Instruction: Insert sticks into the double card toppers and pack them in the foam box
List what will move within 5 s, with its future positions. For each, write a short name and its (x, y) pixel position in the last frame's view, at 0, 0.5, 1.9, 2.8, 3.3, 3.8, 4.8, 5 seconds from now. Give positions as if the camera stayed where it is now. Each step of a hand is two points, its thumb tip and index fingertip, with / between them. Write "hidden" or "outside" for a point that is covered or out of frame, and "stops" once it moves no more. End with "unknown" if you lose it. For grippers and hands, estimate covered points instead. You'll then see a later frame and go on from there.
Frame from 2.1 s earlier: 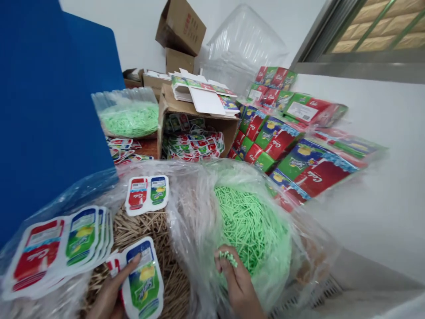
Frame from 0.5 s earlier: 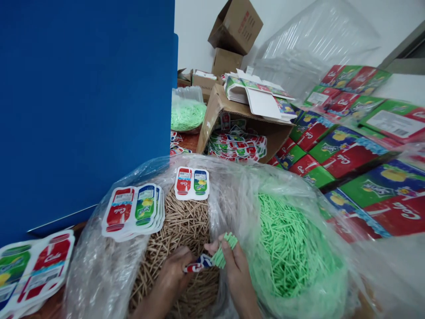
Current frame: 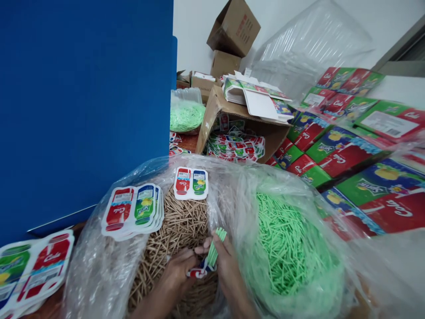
red and green double card topper: (198, 270) (190, 268) (153, 252) (133, 210) stops
red and green double card topper: (191, 183) (191, 183) (191, 183) (191, 183) (190, 182) (183, 180) (173, 262) (144, 266)
left hand: (198, 267)/(201, 272) (198, 264)/(195, 265) (137, 255)/(140, 242) (148, 187)/(152, 178) (182, 176)/(180, 173) (180, 167)/(177, 165) (163, 258)/(164, 250) (132, 259)/(134, 255)
right hand: (215, 232)/(210, 237) (217, 257)/(209, 233) (166, 248)/(163, 241) (153, 223)/(152, 212) (217, 262)/(211, 254) (225, 262)/(218, 256) (189, 258)/(183, 254) (175, 292)/(169, 296)

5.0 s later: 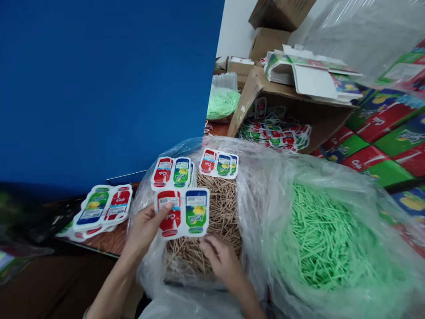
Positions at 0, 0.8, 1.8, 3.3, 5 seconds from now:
red and green double card topper: (183, 213) (157, 285) hidden (174, 275) (213, 237)
left hand: (175, 205)/(174, 204) (158, 260)/(165, 266) unknown
right hand: (203, 243)/(198, 245) (209, 246)/(210, 231) (203, 244)/(199, 230) (216, 265)/(207, 250) unknown

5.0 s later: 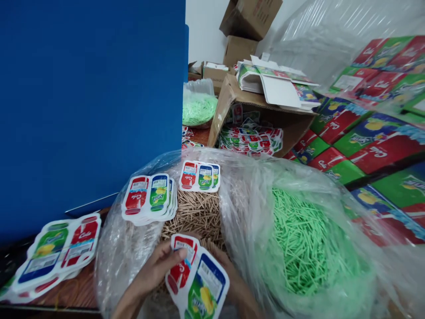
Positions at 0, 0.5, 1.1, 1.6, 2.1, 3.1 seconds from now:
red and green double card topper: (196, 277) (179, 255) (187, 258) (191, 260) (200, 257) (199, 263)
bunch of brown sticks: hidden (221, 246) (223, 247) (223, 247) (233, 233) (213, 243)
left hand: (191, 250)/(198, 249) (174, 248)/(171, 247) (183, 244)/(182, 246) (189, 248)/(186, 255) (196, 256)/(195, 260) (199, 257)/(195, 260)

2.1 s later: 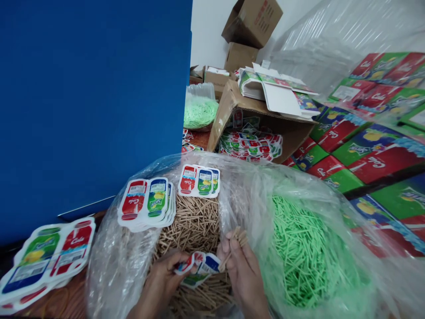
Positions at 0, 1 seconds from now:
bunch of brown sticks: (234, 243) (213, 253)
right hand: (232, 240)/(223, 240) (213, 251)/(200, 253)

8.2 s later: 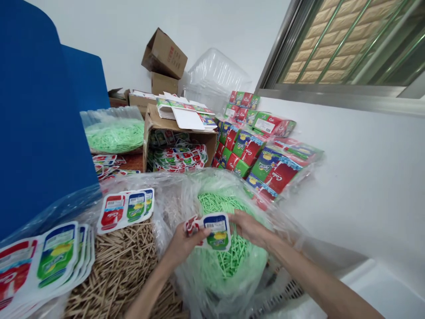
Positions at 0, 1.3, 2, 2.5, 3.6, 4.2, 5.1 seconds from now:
red and green double card topper: (209, 231) (164, 287) (164, 289) (164, 291) (170, 294) (160, 295) outside
bunch of green sticks: hidden (209, 253) (203, 256) (200, 257) (194, 261) hidden hidden
left hand: (214, 232)/(216, 232) (170, 271)/(167, 280) (169, 279)/(156, 295) (169, 277)/(163, 291) (175, 286)/(167, 297) (165, 292)/(164, 300) (103, 313)/(104, 318)

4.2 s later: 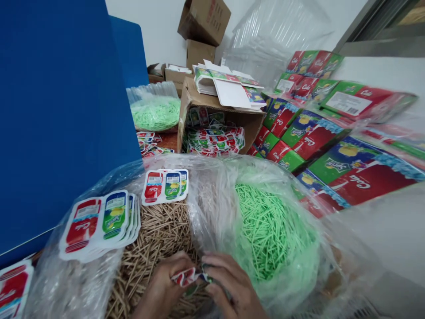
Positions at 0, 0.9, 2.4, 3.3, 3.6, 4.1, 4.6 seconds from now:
red and green double card topper: (98, 221) (98, 221) (68, 231) (67, 242) stops
red and green double card topper: (196, 279) (148, 285) hidden hidden hidden hidden hidden
red and green double card topper: (163, 186) (163, 186) (163, 186) (141, 217) (150, 289) (101, 302) (95, 311)
left hand: (200, 275)/(198, 282) (148, 280)/(148, 280) (121, 195)/(125, 184) (138, 198)/(135, 206) (138, 276)/(137, 274) (82, 298)/(85, 303) (66, 306)/(75, 300)
right hand: (215, 278)/(203, 266) (157, 284)/(156, 270) (117, 240)/(112, 228) (206, 256)/(205, 237) (177, 270)/(173, 276) (188, 301)/(175, 289) (195, 296)/(179, 292)

